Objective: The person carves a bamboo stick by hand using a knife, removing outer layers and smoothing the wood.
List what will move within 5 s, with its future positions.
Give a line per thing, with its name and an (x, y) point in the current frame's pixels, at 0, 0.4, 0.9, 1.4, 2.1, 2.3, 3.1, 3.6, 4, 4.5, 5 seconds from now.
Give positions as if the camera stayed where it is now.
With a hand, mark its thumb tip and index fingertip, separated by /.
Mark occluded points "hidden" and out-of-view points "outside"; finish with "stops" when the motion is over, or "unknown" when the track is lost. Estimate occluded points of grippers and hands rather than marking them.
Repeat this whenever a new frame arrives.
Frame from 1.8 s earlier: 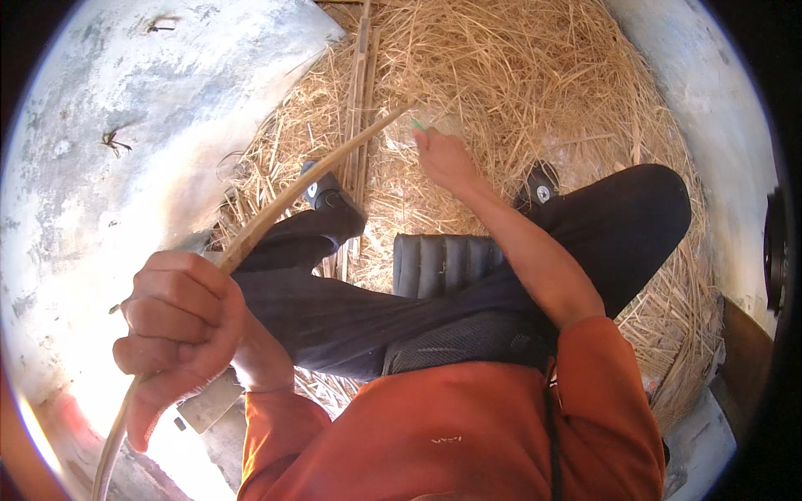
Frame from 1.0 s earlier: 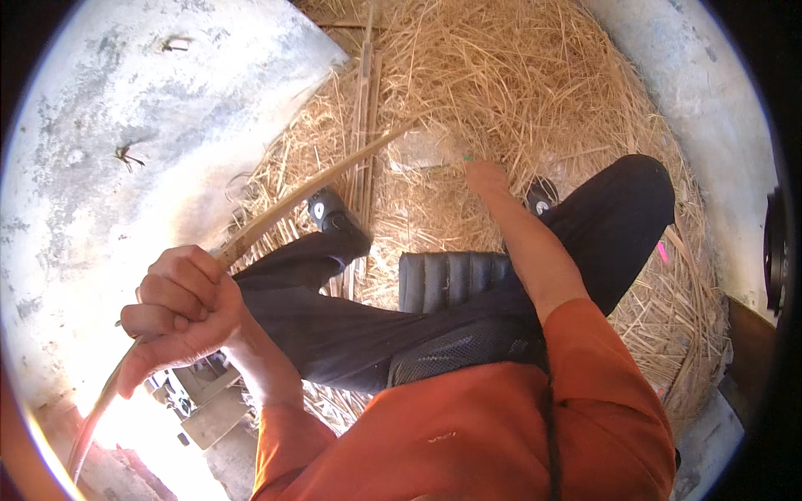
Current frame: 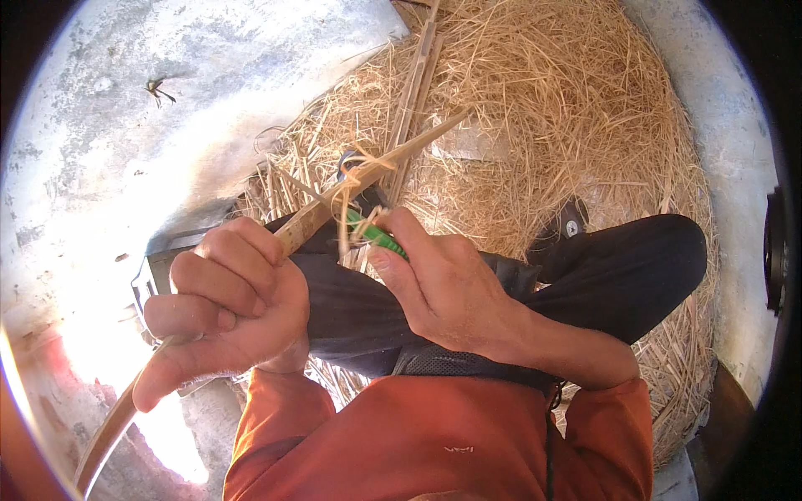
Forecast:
long split bamboo stick: (305, 223) (299, 217) (315, 228) (296, 205) (305, 221) (311, 225) (292, 212) (292, 207) (299, 212) (313, 208) (293, 210)
green-handled knife: (363, 227) (373, 208) (435, 168) (409, 172) (430, 162) (422, 164) (438, 149) (439, 147) (449, 144) (508, 167) (417, 146)
left hand: (174, 340)/(221, 325) (139, 338)/(211, 314) (147, 375)/(222, 324) (125, 356)/(203, 298) (147, 380)/(220, 316) (158, 385)/(223, 321) (148, 383)/(206, 298) (146, 381)/(200, 292) (154, 391)/(207, 301) (160, 408)/(212, 307) (156, 385)/(205, 304)
right hand: (382, 254)/(389, 232) (397, 219)/(413, 213) (429, 187)/(443, 189) (415, 196)/(428, 195) (428, 182)/(441, 180) (431, 179)/(445, 180) (444, 164)/(457, 166) (441, 161)/(456, 163) (453, 157)/(464, 162) (488, 169)/(494, 169) (435, 162)/(439, 177)

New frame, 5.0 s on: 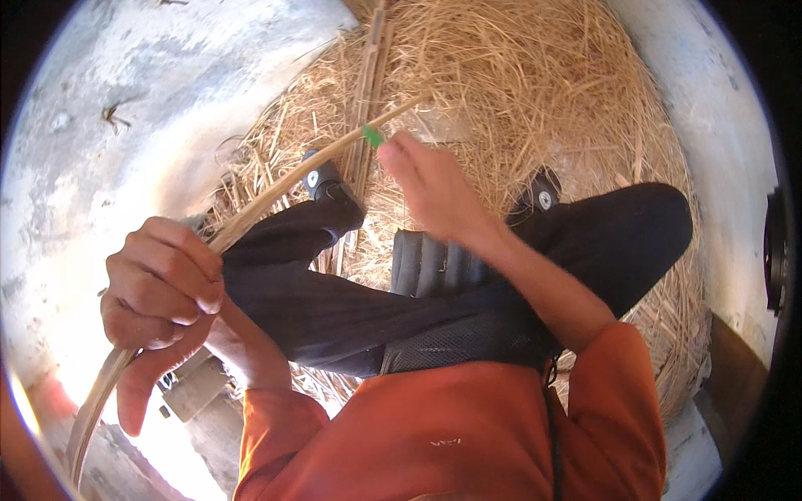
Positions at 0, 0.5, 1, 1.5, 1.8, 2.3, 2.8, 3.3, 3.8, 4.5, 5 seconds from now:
long split bamboo stick: (243, 222) (273, 249) (272, 242) (312, 297) (308, 332) (275, 293) (282, 303) (294, 260) (267, 247) (260, 225) (251, 233)
green-handled knife: (372, 135) (338, 221) (340, 196) (389, 207) (411, 208) (359, 201) (426, 161) (382, 178) (399, 149) (413, 127) (391, 148)
left hand: (140, 422)/(171, 333) (189, 469)/(212, 369) (176, 454)/(210, 366) (226, 476)/(248, 376) (236, 481)/(258, 379) (207, 461)/(239, 365) (220, 469)/(260, 372) (183, 445)/(226, 362) (133, 395)/(183, 338) (122, 387)/(168, 333) (116, 378)/(161, 331)
right hand: (391, 149)/(399, 164) (352, 230)/(386, 238) (351, 222)/(383, 229) (389, 223)/(412, 218) (417, 223)/(438, 220) (368, 224)/(393, 231) (428, 176)/(443, 189) (392, 192)/(412, 209) (468, 152)/(478, 162) (425, 127)/(441, 141) (467, 116)/(483, 145)

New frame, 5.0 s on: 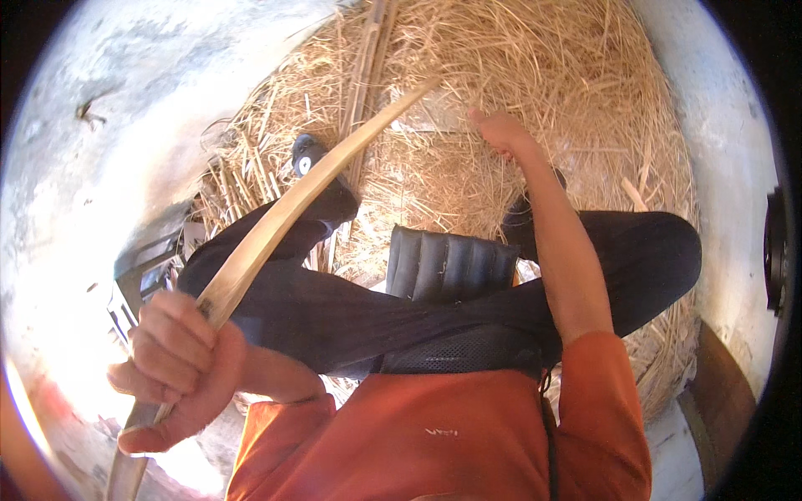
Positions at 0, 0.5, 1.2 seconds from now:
long split bamboo stick: (241, 269) (235, 358) (216, 305)
green-handled knife: (392, 148) (345, 217) (320, 222)
left hand: (127, 444)/(161, 392) (199, 472)/(150, 431) (151, 454)/(110, 386)
right hand: (472, 108)/(488, 139) (357, 233)/(382, 246) (330, 250)/(362, 255)

